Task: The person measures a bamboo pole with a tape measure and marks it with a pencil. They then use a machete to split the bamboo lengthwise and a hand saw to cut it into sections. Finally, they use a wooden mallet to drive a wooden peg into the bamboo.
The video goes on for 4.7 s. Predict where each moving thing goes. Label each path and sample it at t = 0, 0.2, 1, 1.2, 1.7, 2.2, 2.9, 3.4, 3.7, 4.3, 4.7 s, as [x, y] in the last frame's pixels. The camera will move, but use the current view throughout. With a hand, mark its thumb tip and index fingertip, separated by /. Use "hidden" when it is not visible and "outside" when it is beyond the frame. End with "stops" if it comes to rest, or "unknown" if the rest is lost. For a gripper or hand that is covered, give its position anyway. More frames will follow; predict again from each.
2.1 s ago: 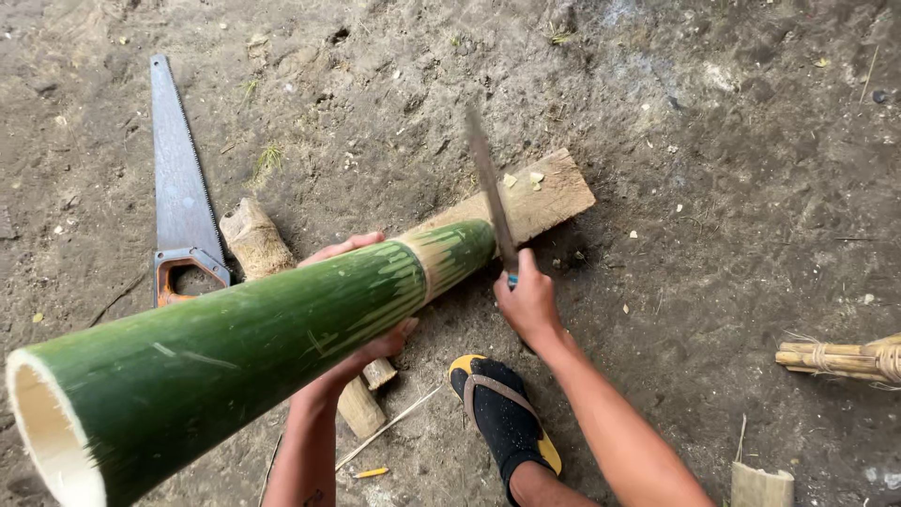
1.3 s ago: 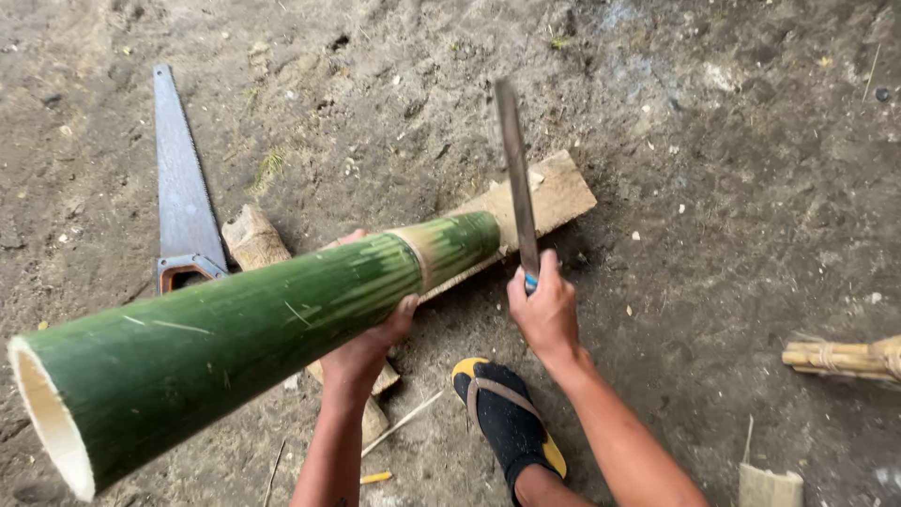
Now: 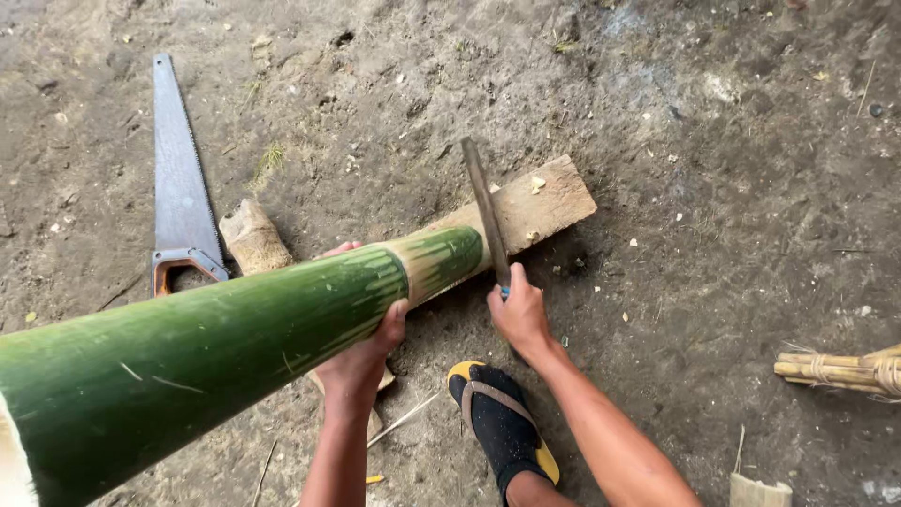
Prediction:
short green bamboo section: [251, 335] [243, 332] [260, 351] [255, 354] [253, 350] [255, 357] [257, 354] [257, 351] [220, 349] [227, 343] [224, 331]
machete: [489, 223] [499, 181] [486, 213] [493, 184] [508, 177] [526, 176] [489, 225] [486, 223] [470, 241] [474, 192] [506, 164]
left hand: [402, 298]/[345, 252] [390, 292]/[336, 249] [420, 310]/[366, 255] [418, 312]/[363, 254] [417, 315]/[358, 256] [412, 328]/[348, 269] [408, 324]/[353, 264] [406, 320]/[372, 277] [363, 328]/[297, 286] [372, 315]/[309, 267] [374, 312]/[315, 261]
right hand: [493, 276]/[506, 271] [506, 272]/[518, 272] [496, 278]/[505, 276] [508, 274]/[519, 278] [505, 281]/[514, 281] [522, 283]/[533, 288] [499, 291]/[514, 284] [491, 295]/[504, 290] [483, 311]/[496, 306] [491, 277]/[498, 278] [507, 276]/[517, 279]

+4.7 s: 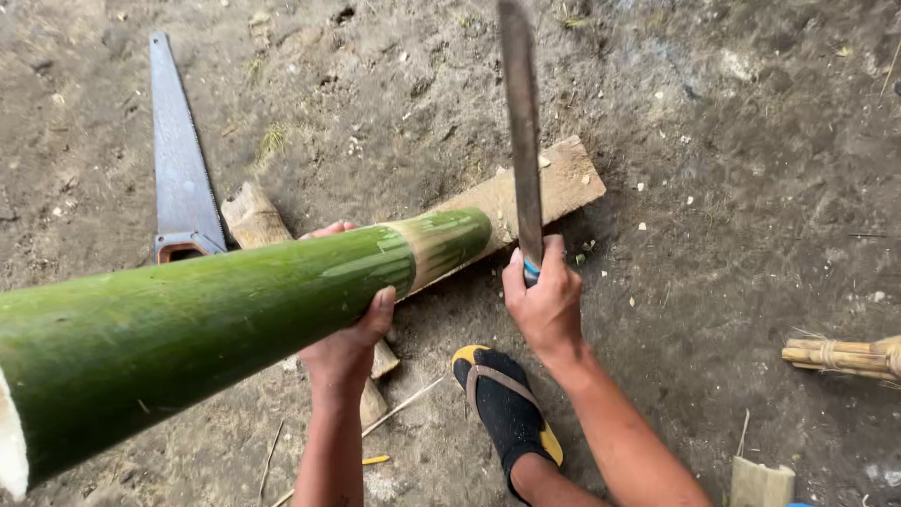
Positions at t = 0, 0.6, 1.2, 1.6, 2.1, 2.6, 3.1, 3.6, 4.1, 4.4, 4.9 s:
short green bamboo section: [242, 307] [254, 312] [261, 314] [262, 317] [275, 309] [259, 329] [259, 355] [242, 342] [236, 346] [243, 350] [248, 354]
machete: [525, 152] [528, 162] [498, 204] [533, 164] [544, 172] [497, 222] [503, 199] [487, 199] [491, 199] [481, 195] [482, 213]
left hand: [392, 295]/[334, 241] [402, 285]/[346, 241] [406, 290]/[349, 242] [405, 295]/[360, 240] [423, 297]/[374, 233] [402, 328]/[325, 244] [406, 316]/[341, 270] [390, 303]/[320, 264] [378, 305]/[312, 268] [392, 312]/[329, 261] [409, 312]/[353, 260]
right hand: [520, 266]/[531, 269] [517, 263]/[528, 264] [501, 277]/[517, 274] [525, 266]/[531, 268] [527, 270]/[534, 272] [509, 286]/[522, 281] [516, 278]/[528, 276] [499, 281]/[506, 281] [500, 273]/[513, 272] [489, 275]/[496, 277] [490, 283]/[504, 279]

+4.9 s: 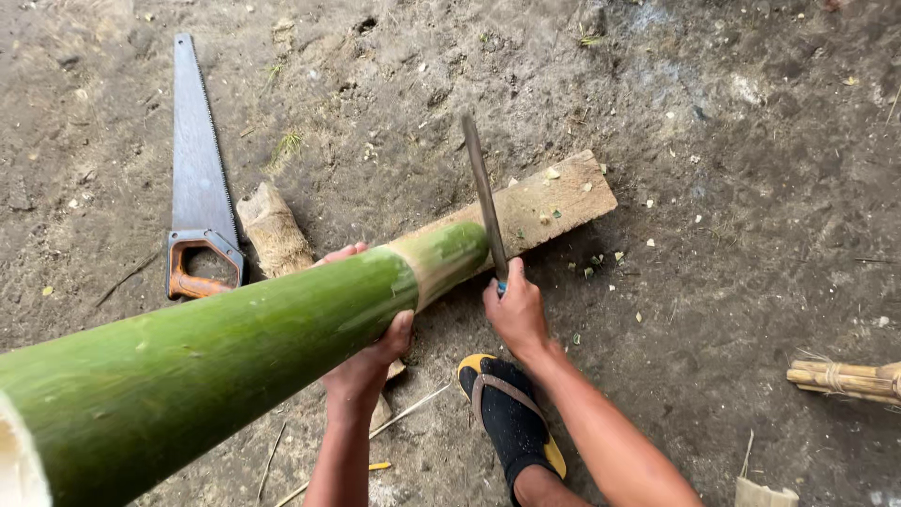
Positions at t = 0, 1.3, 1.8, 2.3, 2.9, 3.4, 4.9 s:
short green bamboo section: [251, 345] [258, 343] [257, 339] [268, 337] [246, 314] [236, 345] [252, 332]
machete: [487, 208] [518, 186] [518, 191] [502, 202] [482, 222] [506, 171] [529, 164]
left hand: [411, 306]/[356, 253] [411, 321]/[361, 248] [414, 319]/[364, 247] [419, 324]/[366, 241] [384, 315]/[310, 246] [389, 310]/[324, 260] [414, 312]/[343, 255]
right hand: [493, 279]/[508, 275] [523, 277]/[531, 283] [520, 279]/[533, 280] [505, 279]/[517, 277] [490, 297]/[502, 294] [502, 278]/[512, 281] [517, 277]/[526, 281]

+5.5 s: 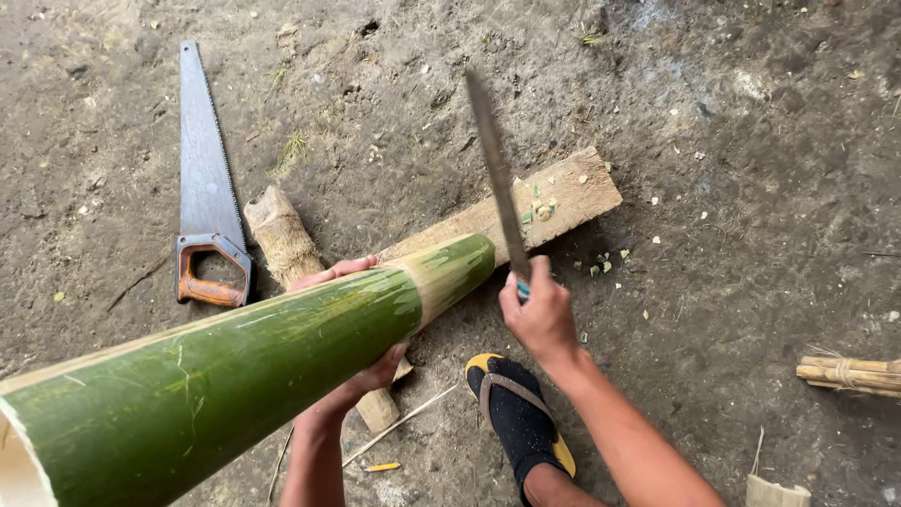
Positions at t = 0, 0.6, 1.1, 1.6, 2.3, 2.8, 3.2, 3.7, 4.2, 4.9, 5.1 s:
short green bamboo section: [260, 359] [245, 363] [255, 357] [264, 381] [272, 380] [261, 361] [266, 331] [272, 332] [269, 340] [296, 353] [284, 341]
machete: [500, 190] [480, 228] [501, 220] [493, 183] [475, 214] [503, 227] [487, 209] [490, 213] [482, 205] [501, 202] [528, 155]
left hand: [404, 328]/[351, 263] [395, 335]/[337, 265] [379, 326]/[302, 273] [389, 345]/[318, 287] [404, 342]/[319, 280] [401, 324]/[335, 264] [411, 310]/[355, 254] [412, 312]/[363, 256] [403, 324]/[345, 257] [430, 331]/[365, 254] [391, 330]/[361, 237]
right hand: [511, 276]/[521, 276] [495, 296]/[504, 291] [505, 293]/[515, 288] [505, 280]/[510, 285] [488, 279]/[492, 279] [506, 284]/[517, 277] [499, 282]/[509, 279] [502, 287]/[511, 284] [498, 285]/[505, 288] [515, 276]/[525, 274] [528, 263]/[539, 262]

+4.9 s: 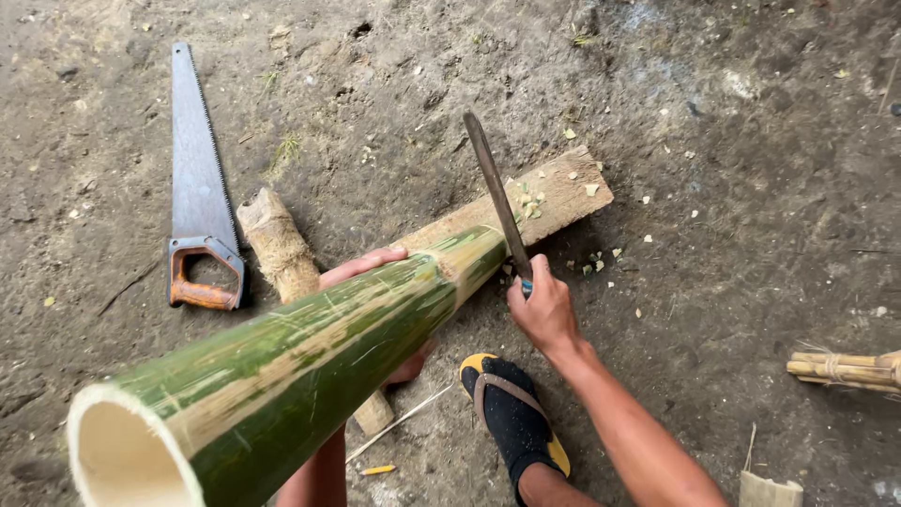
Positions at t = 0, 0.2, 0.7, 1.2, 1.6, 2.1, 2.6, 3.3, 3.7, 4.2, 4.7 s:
short green bamboo section: [303, 362] [290, 353] [297, 357] [301, 362] [296, 365] [288, 375] [265, 351] [278, 331] [325, 304] [413, 260] [452, 123]
machete: [501, 206] [526, 159] [515, 163] [513, 160] [503, 188] [500, 191] [490, 197] [496, 188] [532, 159] [573, 159] [595, 208]
left hand: [435, 336]/[368, 262] [396, 337]/[363, 245] [404, 354]/[359, 266] [413, 354]/[364, 276] [405, 354]/[365, 273] [369, 374]/[363, 287] [382, 342]/[338, 267] [399, 330]/[342, 256] [438, 308]/[384, 238] [499, 279]/[452, 214] [508, 176]/[455, 174]
right hand: [517, 278]/[527, 276] [530, 265]/[540, 264] [527, 265]/[537, 268] [527, 261]/[537, 263] [525, 268]/[536, 264] [529, 266]/[542, 259] [516, 268]/[530, 258] [513, 275]/[520, 273] [544, 264]/[551, 267] [581, 253]/[593, 250] [607, 292]/[622, 266]

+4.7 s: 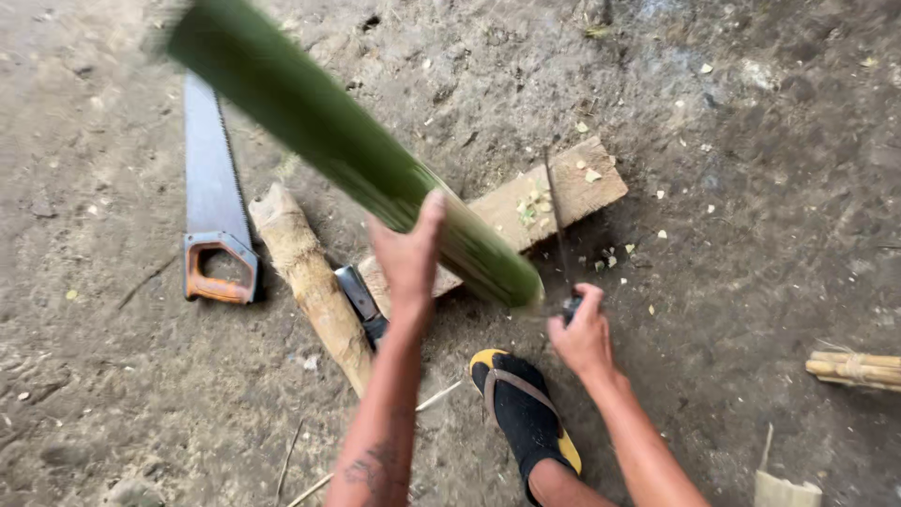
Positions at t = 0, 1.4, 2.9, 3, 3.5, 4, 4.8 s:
short green bamboo section: [359, 155] [495, 246] stops
machete: [559, 232] [650, 209] hidden hidden hidden hidden hidden
hand saw: [211, 180] [211, 180] [129, 244] [47, 303] [197, 504] [281, 471] [364, 483]
left hand: [438, 204]/[393, 195] [412, 395]/[411, 385] outside outside outside outside outside
right hand: [560, 320]/[580, 294] [430, 299]/[429, 292] outside outside outside outside outside

